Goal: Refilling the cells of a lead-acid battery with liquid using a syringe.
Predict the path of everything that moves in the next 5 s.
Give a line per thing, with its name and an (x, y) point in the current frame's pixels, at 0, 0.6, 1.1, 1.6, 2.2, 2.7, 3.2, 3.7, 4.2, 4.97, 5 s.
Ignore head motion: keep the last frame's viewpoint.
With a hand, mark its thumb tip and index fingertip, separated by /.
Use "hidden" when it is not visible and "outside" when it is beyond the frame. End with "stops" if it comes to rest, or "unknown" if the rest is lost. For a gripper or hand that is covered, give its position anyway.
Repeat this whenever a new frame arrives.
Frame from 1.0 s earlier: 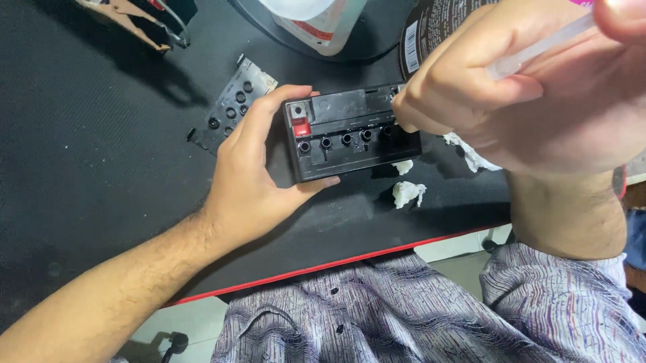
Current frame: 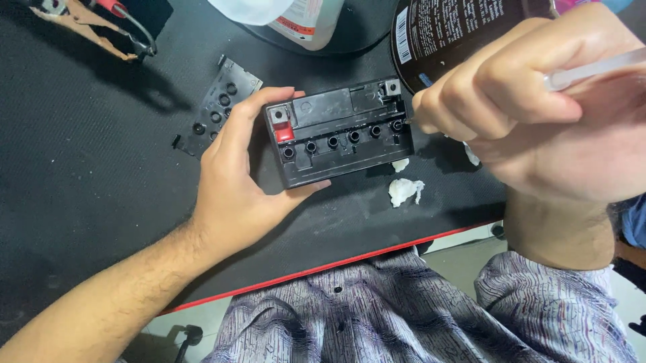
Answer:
small clear plastic syringe: hidden hidden (500, 106) outside outside outside outside outside outside outside outside
left hand: (330, 177)/(289, 95) (332, 172)/(290, 92) (337, 176)/(292, 108) (342, 151)/(299, 76) (337, 167)/(272, 70) unknown

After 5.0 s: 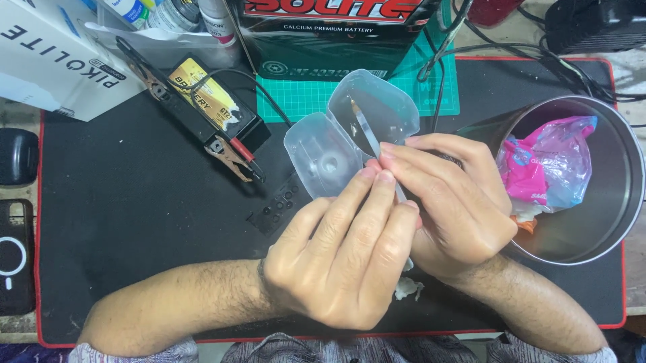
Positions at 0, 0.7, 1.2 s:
left hand: (398, 223)/(405, 206) (432, 257)/(406, 234) (407, 233)/(414, 234)
right hand: (381, 170)/(386, 157) (379, 175)/(384, 162) (384, 190)/(383, 165)

